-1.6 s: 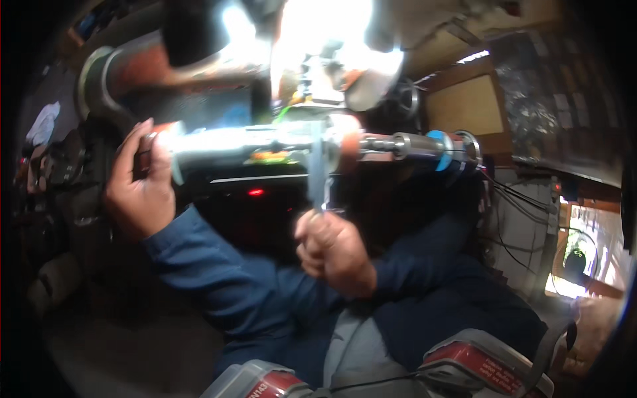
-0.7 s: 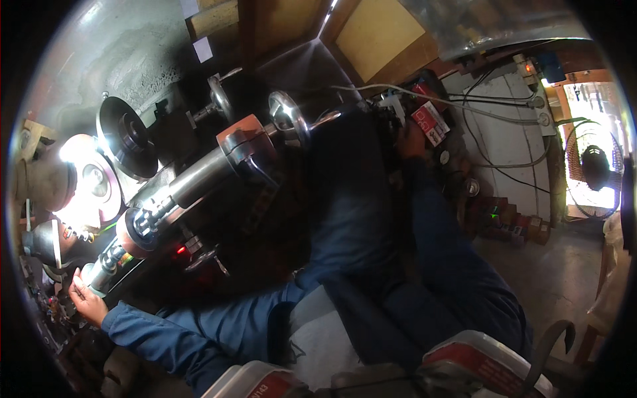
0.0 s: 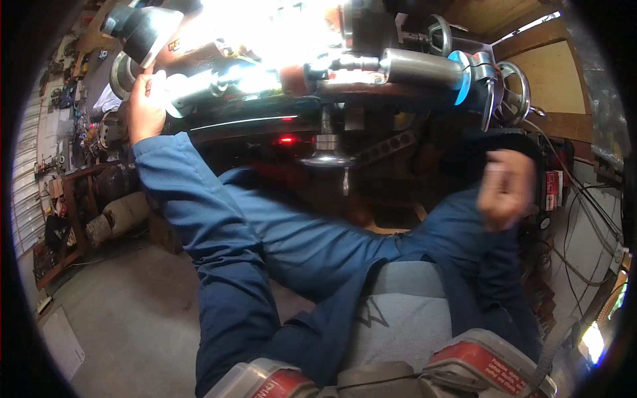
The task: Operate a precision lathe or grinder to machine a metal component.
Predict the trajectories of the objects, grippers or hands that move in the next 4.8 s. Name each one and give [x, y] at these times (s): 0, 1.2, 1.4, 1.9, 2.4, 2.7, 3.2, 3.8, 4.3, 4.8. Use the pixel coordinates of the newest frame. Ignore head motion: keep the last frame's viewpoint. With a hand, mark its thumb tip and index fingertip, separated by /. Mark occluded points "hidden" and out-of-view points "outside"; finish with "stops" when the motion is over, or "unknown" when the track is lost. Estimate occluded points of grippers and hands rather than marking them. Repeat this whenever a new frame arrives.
chrome spoked spindle handwheel: [513, 95] [513, 95] [513, 95] [513, 91] [512, 82] [509, 85] [513, 87] [527, 93] [530, 97] hidden
metal shaft assembly with orange collar: [293, 79] [305, 79] [303, 79] [307, 75] [315, 69] [320, 67] [326, 62] [351, 47] [354, 50] [312, 57]
left hand: [159, 79]/[159, 84] [161, 74]/[162, 74] [157, 76]/[157, 82] [173, 64]/[165, 67] [173, 59]/[167, 62] [177, 58]/[172, 61] [168, 70]/[160, 69] [172, 67]/[167, 70] stops
right hand: [497, 161]/[498, 149] [326, 167]/[324, 143] [328, 166]/[328, 146] [528, 92]/[537, 73] [517, 69]/[516, 53] [516, 68]/[514, 54] [514, 56]/[509, 51] [448, 69]/[451, 79] [432, 80]/[434, 89] unknown

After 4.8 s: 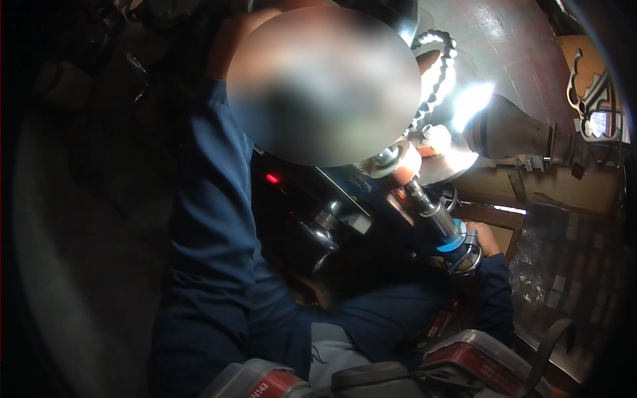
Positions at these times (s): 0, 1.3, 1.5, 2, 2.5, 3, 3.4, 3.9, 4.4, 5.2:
chrome spoked spindle handwheel: hidden [467, 254] [465, 257] [449, 255] [451, 256] [454, 257] [464, 252] stops
metal shaft assembly with orange collar: [401, 167] [393, 171] [389, 171] [352, 158] [326, 142] [375, 153] [389, 161] [390, 165] [394, 165] [397, 166]
left hand: [303, 35]/[295, 27] [293, 34]/[286, 26] [287, 35]/[280, 25] [272, 28]/[271, 21] [265, 24]/[267, 18] [265, 24]/[267, 19] [269, 27]/[268, 21] [289, 34]/[280, 26] [302, 35]/[293, 26] [302, 29]/[298, 32]

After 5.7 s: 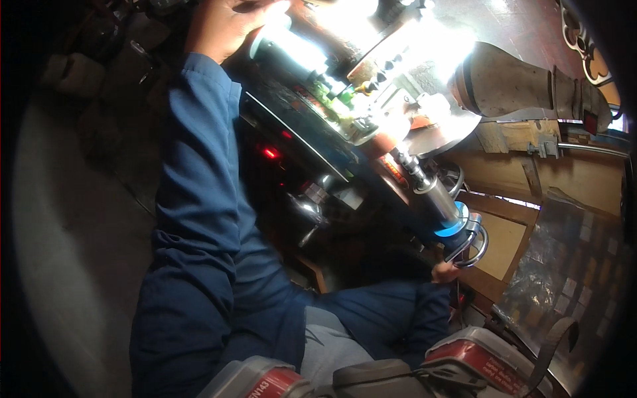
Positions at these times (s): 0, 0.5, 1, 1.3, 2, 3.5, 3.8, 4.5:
chrome spoked spindle handwheel: [472, 245] [471, 244] [473, 246] [464, 240] [463, 236] [482, 265] stops
metal shaft assembly with orange collar: [386, 138] [380, 137] [376, 139] [361, 130] [359, 130] [357, 148] [359, 153] [389, 154]
left hand: [278, 3]/[277, 6] outside/[279, 2] [265, 8]/outside [257, 6]/outside [268, 2]/outside outside/[253, 8] outside outside
right hand: [446, 250]/[454, 242] [445, 242]/[455, 237] [465, 220]/[476, 230] [448, 236]/[462, 234] [447, 242]/[455, 235] [429, 228]/[435, 216] [429, 228]/[439, 214] [439, 227]/[443, 208]

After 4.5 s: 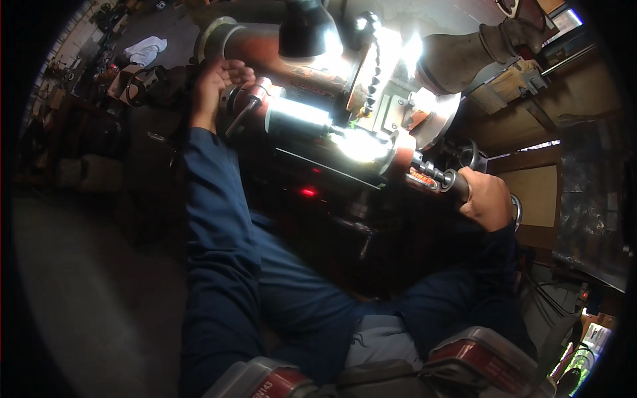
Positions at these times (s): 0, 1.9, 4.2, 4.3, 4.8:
chrome feed handwheel with crank handle: [356, 224] [356, 224] [340, 226] [341, 224] [359, 227]
metal shaft assembly with orange collar: [402, 155] [414, 147] [397, 153] [404, 155] [404, 156]
left hand: [220, 61]/[240, 65] [287, 73]/[270, 74] [275, 69]/[273, 54] [282, 67]/[280, 52] [286, 67]/[278, 59]
right hand: [467, 199]/[464, 181] [535, 191]/[525, 173] [333, 238]/[328, 233] [307, 228]/[304, 224] [352, 255]/[350, 243]

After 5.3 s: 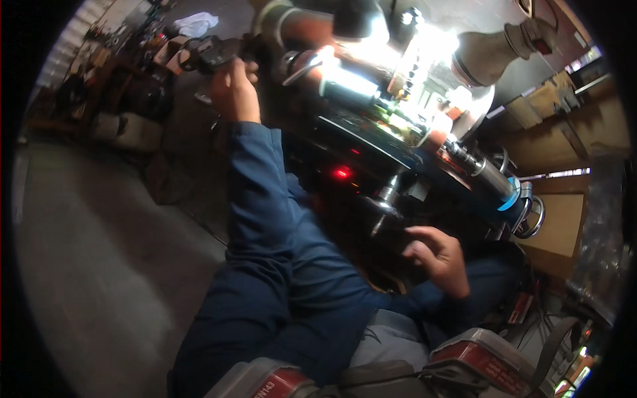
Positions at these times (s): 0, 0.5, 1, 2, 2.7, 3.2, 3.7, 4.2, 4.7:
metal shaft assembly with orange collar: [435, 137] [435, 137] [435, 137] [435, 137] [435, 137] [421, 136] [429, 135] [418, 131] [370, 129]
left hand: [242, 58]/[250, 64] [304, 112]/[309, 128] [303, 116]/[308, 123] [300, 125]/[293, 130] [351, 210]/[334, 190] [367, 206]/[364, 194] [381, 210]/[373, 197] [284, 70]/[277, 63] [309, 48]/[307, 51]
right hand: [417, 244]/[410, 232] [320, 126]/[312, 129] [306, 132]/[303, 131] [284, 168]/[276, 173] [525, 221]/[541, 214] [536, 197]/[538, 188] [537, 205]/[542, 192] [534, 196]/[531, 191] [534, 213]/[536, 204]

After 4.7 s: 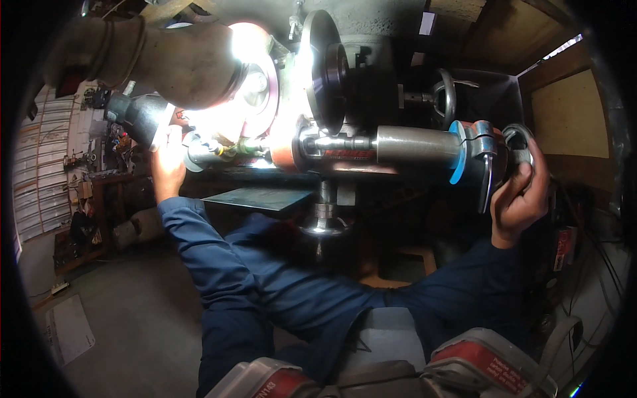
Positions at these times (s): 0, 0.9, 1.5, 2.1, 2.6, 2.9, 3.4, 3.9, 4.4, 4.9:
metal shaft assembly with orange collar: [285, 144] [283, 165] [285, 163] [290, 158] [289, 156] [290, 155] [285, 160] [286, 158] [289, 155] [292, 155]
left hand: [175, 130]/[180, 129] [164, 161]/[168, 148] [167, 159]/[171, 149] [172, 139]/[174, 133] [172, 138]/[175, 133] [171, 149]/[175, 131] [171, 145]/[170, 138] [171, 142]/[170, 135] [172, 148]/[175, 131] [172, 146]/[176, 138]
right hand: [527, 158]/[527, 139] [530, 149]/[526, 128] [533, 154]/[530, 134] [523, 135]/[519, 123] [528, 149]/[527, 133] [531, 158]/[532, 140] [528, 143]/[525, 126] [529, 154]/[528, 136] [532, 143]/[526, 126] [516, 123]/[511, 122]

